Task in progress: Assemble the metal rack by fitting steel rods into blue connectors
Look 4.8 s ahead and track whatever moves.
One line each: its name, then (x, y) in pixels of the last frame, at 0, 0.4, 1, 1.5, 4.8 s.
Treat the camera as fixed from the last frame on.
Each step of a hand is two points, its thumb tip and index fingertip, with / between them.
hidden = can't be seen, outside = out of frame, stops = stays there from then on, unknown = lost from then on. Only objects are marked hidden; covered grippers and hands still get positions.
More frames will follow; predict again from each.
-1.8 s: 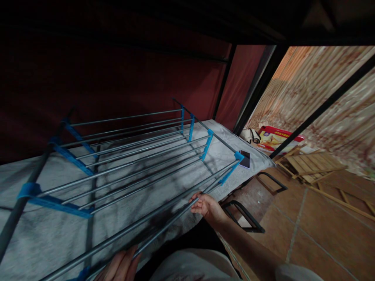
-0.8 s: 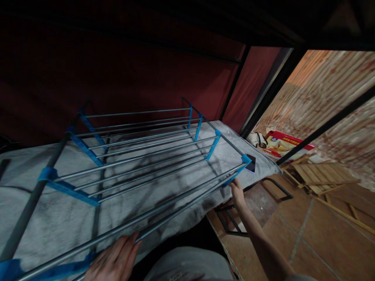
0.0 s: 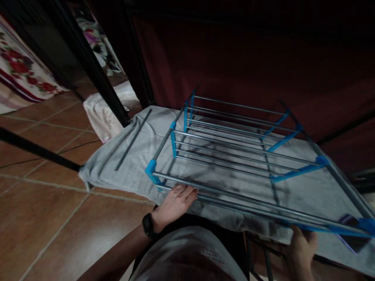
metal rack with blue connectors: (240, 160) (233, 159) (231, 155) (226, 152) (234, 152)
steel rod: (246, 200) (246, 200) (246, 200) (246, 200) (275, 257)
steel rod: (240, 207) (231, 207) (229, 207) (231, 199) (216, 195)
left hand: (194, 196)/(198, 192) (195, 198)/(199, 193) (144, 186)/(149, 181) (134, 163)/(152, 176) (187, 217)/(197, 220)
right hand: (295, 225)/(298, 224) (243, 233)/(238, 221) (211, 202)/(206, 195) (217, 197)/(212, 190) (203, 199)/(203, 193)

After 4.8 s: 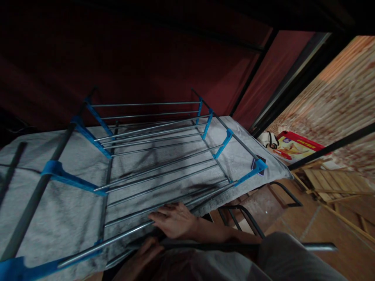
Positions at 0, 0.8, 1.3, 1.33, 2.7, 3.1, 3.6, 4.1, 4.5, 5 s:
metal rack with blue connectors: (158, 160) (158, 160) (158, 160) (158, 160) (158, 160) (158, 160) (164, 168) stops
steel rod: (217, 247) (182, 238) (162, 234) (162, 231) (181, 222) (182, 214) (185, 211) stops
steel rod: (161, 219) (162, 215) (161, 212) (161, 212) (168, 214) stops
right hand: (152, 231)/(152, 221) (173, 217)/(163, 211) (175, 211)/(166, 208) (175, 211)/(165, 208) (176, 228)/(167, 223) (174, 224)/(167, 221) (174, 224)/(168, 220) (175, 226)/(167, 224) (173, 223)/(167, 221) (174, 223)/(167, 221)

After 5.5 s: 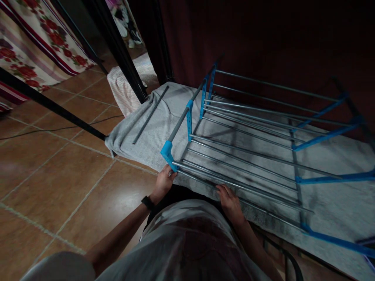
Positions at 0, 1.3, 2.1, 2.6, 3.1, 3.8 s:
metal rack with blue connectors: (251, 147) (248, 147) (236, 141) (237, 140) (238, 140) (248, 147)
steel rod: (236, 197) (233, 196) (225, 189) (224, 188) (224, 188) (235, 195)
steel rod: hidden (236, 181) (230, 179) (229, 176) (240, 173) (246, 174)
left hand: (176, 173)/(177, 170) (178, 173)/(178, 172) (184, 171)/(178, 167) unknown
right hand: (220, 193)/(215, 187) (219, 192)/(215, 188) (234, 190)/(232, 181) (236, 181)/(233, 178) (245, 181)/(241, 174) (224, 195)/(220, 189)

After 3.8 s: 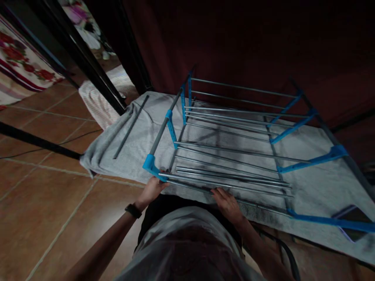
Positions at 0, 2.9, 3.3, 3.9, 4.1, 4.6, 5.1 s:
metal rack with blue connectors: (231, 147) (220, 144) (225, 147) (229, 144) stops
steel rod: (226, 195) (219, 191) stops
steel rod: (240, 153) (240, 153) (240, 153) (235, 146) (236, 145) stops
right hand: (215, 197)/(211, 192) (303, 223)/(300, 218) (260, 166)/(251, 163) (214, 149)/(209, 145) (215, 146)/(210, 141) stops

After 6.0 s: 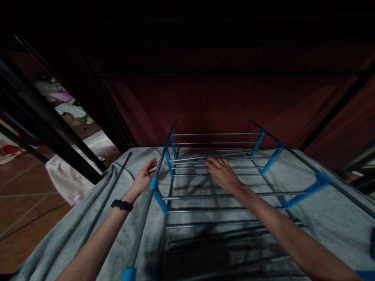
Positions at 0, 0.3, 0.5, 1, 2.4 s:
steel rod: (220, 156) (218, 155) (218, 155) (221, 149) (220, 147)
left hand: (160, 172)/(157, 160) (172, 160)/(170, 149) (173, 160)/(171, 152) (174, 160)/(173, 159) (175, 162)/(173, 158)
right hand: (211, 170)/(204, 164) (199, 161)/(192, 158) (198, 160)/(192, 160) (199, 155)/(191, 153) (194, 153)/(189, 148)

